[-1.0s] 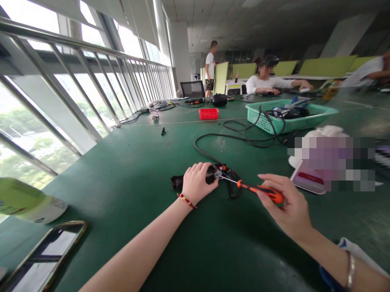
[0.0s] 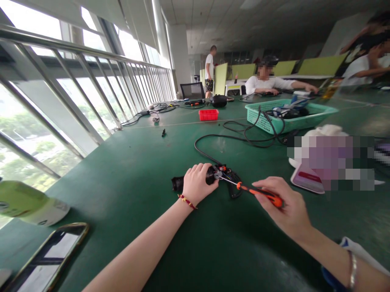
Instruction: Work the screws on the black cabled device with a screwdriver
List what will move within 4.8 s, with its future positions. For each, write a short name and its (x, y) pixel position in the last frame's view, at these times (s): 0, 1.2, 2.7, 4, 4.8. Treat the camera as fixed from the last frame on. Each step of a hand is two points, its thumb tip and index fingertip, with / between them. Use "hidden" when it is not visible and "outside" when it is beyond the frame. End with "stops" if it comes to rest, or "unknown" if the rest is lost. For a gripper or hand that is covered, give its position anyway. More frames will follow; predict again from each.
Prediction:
orange and black screwdriver: (256, 191) (255, 184) (263, 187) (258, 183) (258, 186)
right hand: (257, 193)/(255, 185) (259, 191)/(262, 175) (265, 183)/(259, 186) (264, 186)/(262, 174) (261, 188)/(261, 177)

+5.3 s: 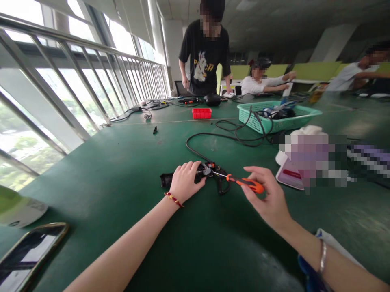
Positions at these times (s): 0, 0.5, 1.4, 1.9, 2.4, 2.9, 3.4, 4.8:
orange and black screwdriver: (241, 182) (232, 198) (232, 199) (233, 191) (241, 180) (237, 184) (237, 185) (229, 195)
black cabled device: (197, 174) (186, 173) (114, 174) (122, 170) (201, 165) (199, 166) (199, 166) (187, 169)
small dark screw: hidden hidden hidden hidden (142, 171) (142, 171) (143, 181) hidden
left hand: (204, 177)/(202, 165) (183, 179)/(178, 176) (112, 176)/(109, 173) (127, 172)/(121, 166) (202, 169)/(199, 161) (126, 177)/(140, 168) (143, 190)/(152, 187) (193, 168)/(197, 168)
right hand: (244, 185)/(244, 173) (230, 214)/(225, 206) (228, 211)/(221, 202) (228, 201)/(222, 192) (234, 189)/(231, 175) (232, 193)/(227, 180) (232, 195)/(227, 181) (225, 202)/(217, 187)

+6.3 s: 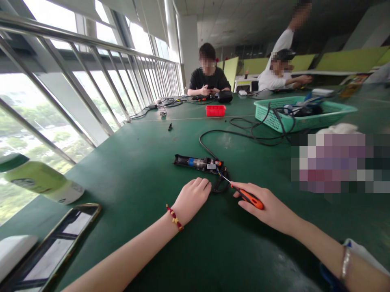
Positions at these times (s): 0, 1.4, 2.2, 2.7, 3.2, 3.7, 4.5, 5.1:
orange and black screwdriver: (243, 193) (243, 193) (243, 193) (261, 186) (255, 180) (253, 179) (251, 178) (250, 184)
left hand: (205, 191)/(210, 188) (215, 167)/(217, 166) (214, 167)/(216, 167) (212, 172)/(212, 158) (212, 172)/(207, 161) stops
right hand: (238, 202)/(230, 185) (239, 204)/(230, 186) (239, 204)/(230, 186) (259, 183)/(258, 186) (258, 184)/(257, 180) (256, 184)/(255, 180) (258, 187)/(259, 172) (255, 188)/(255, 180)

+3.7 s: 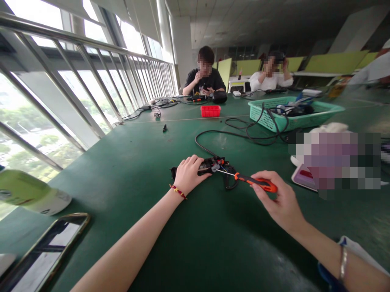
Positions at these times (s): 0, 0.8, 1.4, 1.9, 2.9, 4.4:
right hand: (254, 186)/(252, 182) (256, 189)/(256, 173) (252, 189)/(252, 182) (251, 191)/(249, 183) (252, 191)/(253, 178) (253, 188)/(249, 182)

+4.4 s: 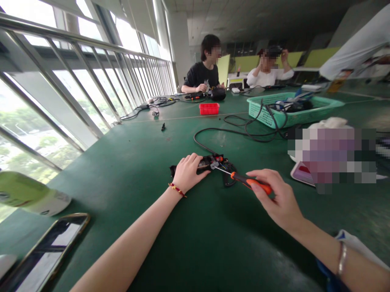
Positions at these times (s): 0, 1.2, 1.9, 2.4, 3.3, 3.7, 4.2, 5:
right hand: (252, 185)/(248, 179) (250, 187)/(248, 177) (253, 186)/(253, 173) (251, 186)/(250, 176) (250, 187)/(247, 179) (248, 189)/(246, 180) (248, 188)/(246, 179) (247, 189)/(245, 177)

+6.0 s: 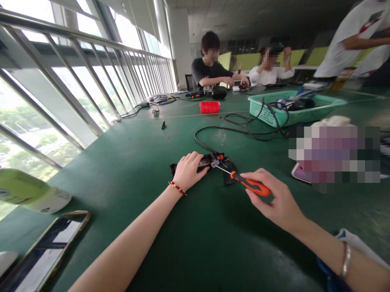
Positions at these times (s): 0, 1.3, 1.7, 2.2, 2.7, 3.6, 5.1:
orange and black screwdriver: (246, 181) (251, 173) (251, 173) (251, 177) (251, 174) (251, 174) (252, 169)
right hand: (248, 191)/(240, 179) (255, 180)/(251, 172) (259, 180)/(260, 165) (258, 179)/(257, 169) (258, 180)/(257, 168) (258, 180)/(258, 170) (259, 175)/(261, 162)

